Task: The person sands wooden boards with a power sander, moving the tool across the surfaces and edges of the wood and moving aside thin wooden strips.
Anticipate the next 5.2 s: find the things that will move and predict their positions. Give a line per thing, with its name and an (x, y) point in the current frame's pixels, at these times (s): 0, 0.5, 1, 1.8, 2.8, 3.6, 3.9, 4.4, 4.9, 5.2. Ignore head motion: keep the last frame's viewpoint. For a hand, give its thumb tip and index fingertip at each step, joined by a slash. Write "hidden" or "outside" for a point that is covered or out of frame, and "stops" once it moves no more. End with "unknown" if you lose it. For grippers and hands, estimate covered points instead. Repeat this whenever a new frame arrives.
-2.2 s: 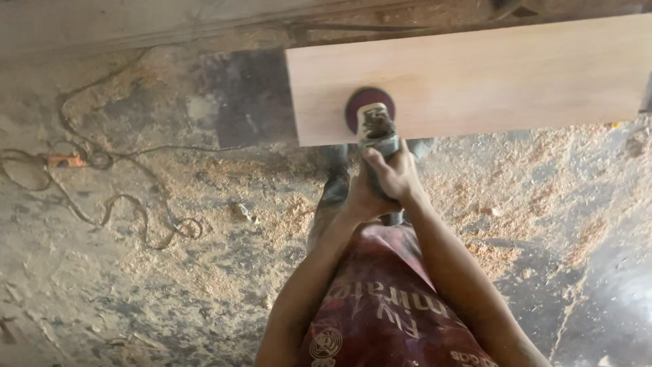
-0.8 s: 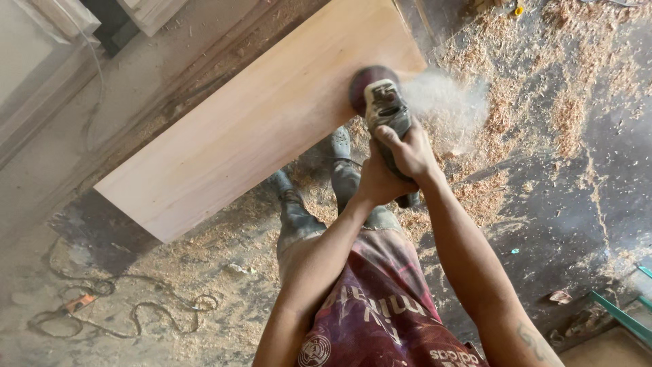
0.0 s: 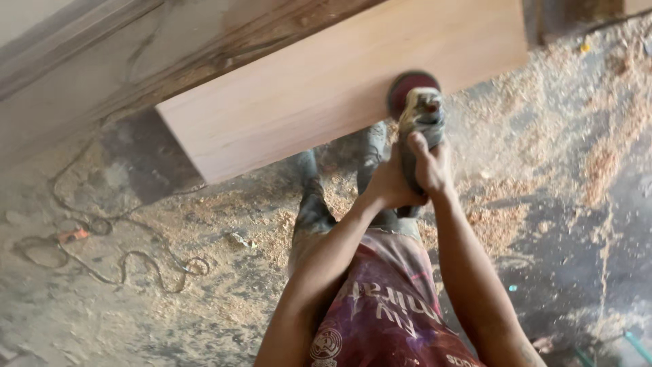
angle grinder with sanding disc: (422, 122) (283, 149) (263, 163) (476, 120) (342, 121) (311, 132) (414, 116) (494, 108) (374, 131) (461, 111)
left hand: (426, 196)/(401, 144) (321, 205)/(289, 159) (318, 209)/(289, 171) (493, 188)/(468, 140) (358, 195)/(332, 142) (352, 193)/(318, 145) (431, 191)/(403, 132) (474, 189)/(457, 130) (414, 193)/(393, 149) (476, 185)/(450, 133)
right hand: (413, 135)/(412, 129) (277, 166)/(299, 151) (255, 179)/(284, 158) (469, 133)/(476, 124) (328, 135)/(336, 124) (301, 148)/(320, 128) (405, 130)/(412, 117) (489, 117)/(477, 117) (368, 148)/(390, 132) (455, 124)/(459, 117)

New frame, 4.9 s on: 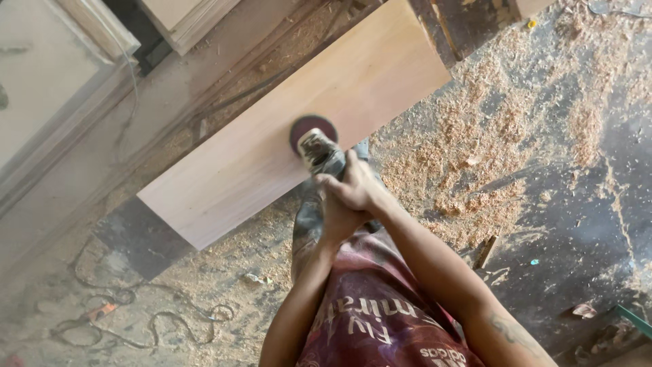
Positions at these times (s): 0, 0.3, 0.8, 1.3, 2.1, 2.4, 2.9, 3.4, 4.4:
angle grinder with sanding disc: (325, 159) (411, 115) (464, 100) (502, 149) (435, 162) (400, 183) (208, 277) (153, 273) hidden
left hand: (378, 207)/(348, 170) (436, 185)/(401, 139) (443, 186)/(416, 127) (472, 224)/(456, 167) (449, 223)/(428, 187) (421, 236)/(390, 185) (304, 283)/(284, 255) (288, 197)/(288, 185) (342, 221)/(324, 209)
right hand: (321, 177)/(344, 155) (396, 133)/(405, 123) (418, 119)/(416, 116) (452, 163)/(459, 160) (420, 183)/(428, 168) (399, 185)/(395, 177) (239, 270)/(259, 240) (179, 276)/(202, 250) (288, 241)/(296, 200)

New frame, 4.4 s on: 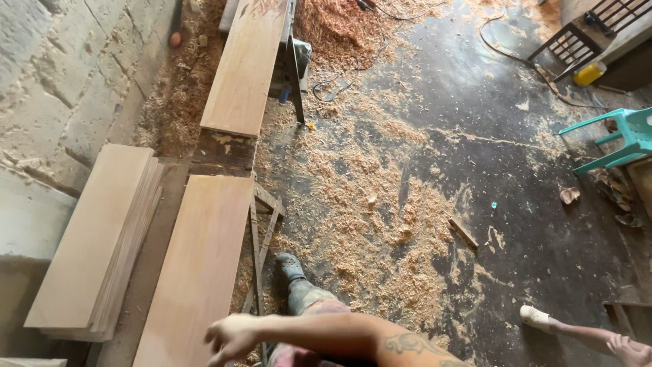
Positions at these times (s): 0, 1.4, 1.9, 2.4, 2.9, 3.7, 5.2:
pale smooth wooden board: (199, 280) (199, 280) (199, 280) (248, 326) (254, 269) (181, 276) outside
left hand: (273, 323)/(267, 333) outside outside outside outside outside outside/(109, 365)
right hand: (212, 365)/(209, 340) (284, 268)/(288, 262) (225, 237)/(235, 211) (213, 259)/(213, 212) (229, 156)/(234, 141) (176, 166)/(180, 154) (48, 287)/(29, 260)

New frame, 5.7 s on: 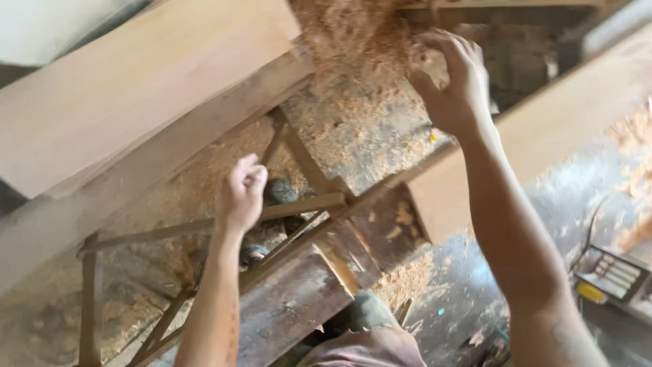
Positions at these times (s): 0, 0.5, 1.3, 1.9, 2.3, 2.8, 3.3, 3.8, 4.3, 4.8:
angle grinder with sanding disc: outside outside outside (25, 354) (42, 356) outside outside (298, 329) (277, 328) (244, 354)
wooden board with dark reddish marks: (550, 124) (593, 214) (422, 220) (323, 216) (326, 207) (320, 207) (303, 218) (327, 230) stops
left hand: (259, 167)/(253, 155) (464, 233)/(461, 202) (263, 264)/(238, 255) (101, 357)/outside (108, 361)/(72, 361) outside outside outside/(297, 335) outside/(299, 332) outside/(290, 331)
right hand: (423, 76)/(434, 43) (497, 239)/(495, 247) (324, 284)/(323, 287) (236, 296)/(242, 292) (430, 227)/(429, 227) (443, 188)/(460, 184) (409, 204)/(448, 186) (320, 329)/(310, 289) (328, 324)/(276, 304) (260, 364)/(231, 343)

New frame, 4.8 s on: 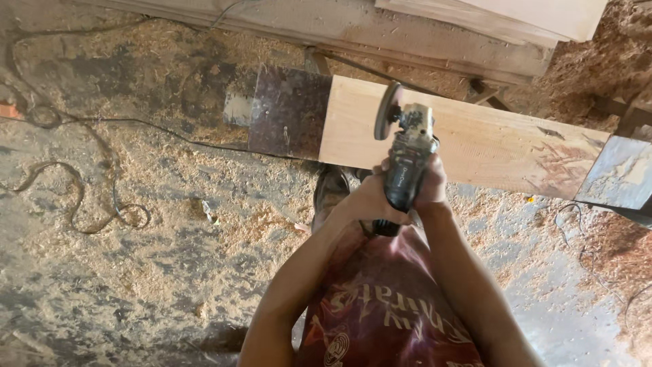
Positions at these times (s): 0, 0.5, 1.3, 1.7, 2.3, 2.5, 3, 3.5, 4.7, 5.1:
angle grinder with sanding disc: (409, 153) (357, 118) (432, 134) (482, 146) (415, 128) (372, 119) (407, 136) (498, 156) (366, 126) (453, 155)
left hand: (406, 222)/(400, 185) (382, 182)/(340, 138) (439, 203)/(409, 163) (475, 210)/(448, 170) (419, 192)/(393, 144) (391, 186)/(360, 131) (423, 205)/(402, 154) (474, 221)/(455, 178) (391, 193)/(369, 147) (441, 222)/(421, 177)
right hand: (435, 156)/(394, 146) (352, 130)/(347, 129) (413, 147)/(412, 147) (462, 155)/(454, 155) (397, 139)/(399, 138) (354, 133)/(365, 134) (391, 151)/(394, 152) (481, 164)/(470, 166) (351, 144)/(362, 141) (439, 163)/(434, 162)

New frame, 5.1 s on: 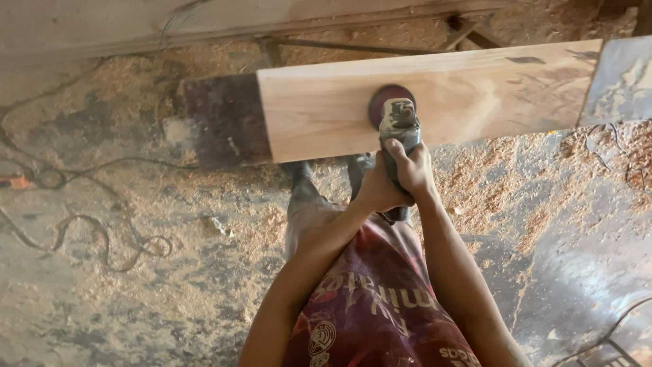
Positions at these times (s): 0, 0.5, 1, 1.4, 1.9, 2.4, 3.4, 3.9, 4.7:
angle grinder with sanding disc: (399, 131) (480, 131) (376, 130) (312, 127) (416, 138) (477, 145) (307, 164) (400, 155) (376, 155)
left hand: (414, 200)/(386, 154) (465, 202)/(451, 160) (390, 199)/(359, 145) (352, 187)/(317, 143) (428, 203)/(404, 157) (453, 211)/(444, 166) (352, 216)/(326, 181) (422, 213)/(400, 174) (384, 219)/(359, 169)
right hand: (392, 141)/(393, 136) (477, 140)/(467, 138) (366, 142)/(370, 132) (306, 145)/(319, 131) (408, 148)/(412, 140) (472, 150)/(459, 151) (303, 184)/(326, 169) (396, 169)/(400, 158) (370, 168)/(374, 158)

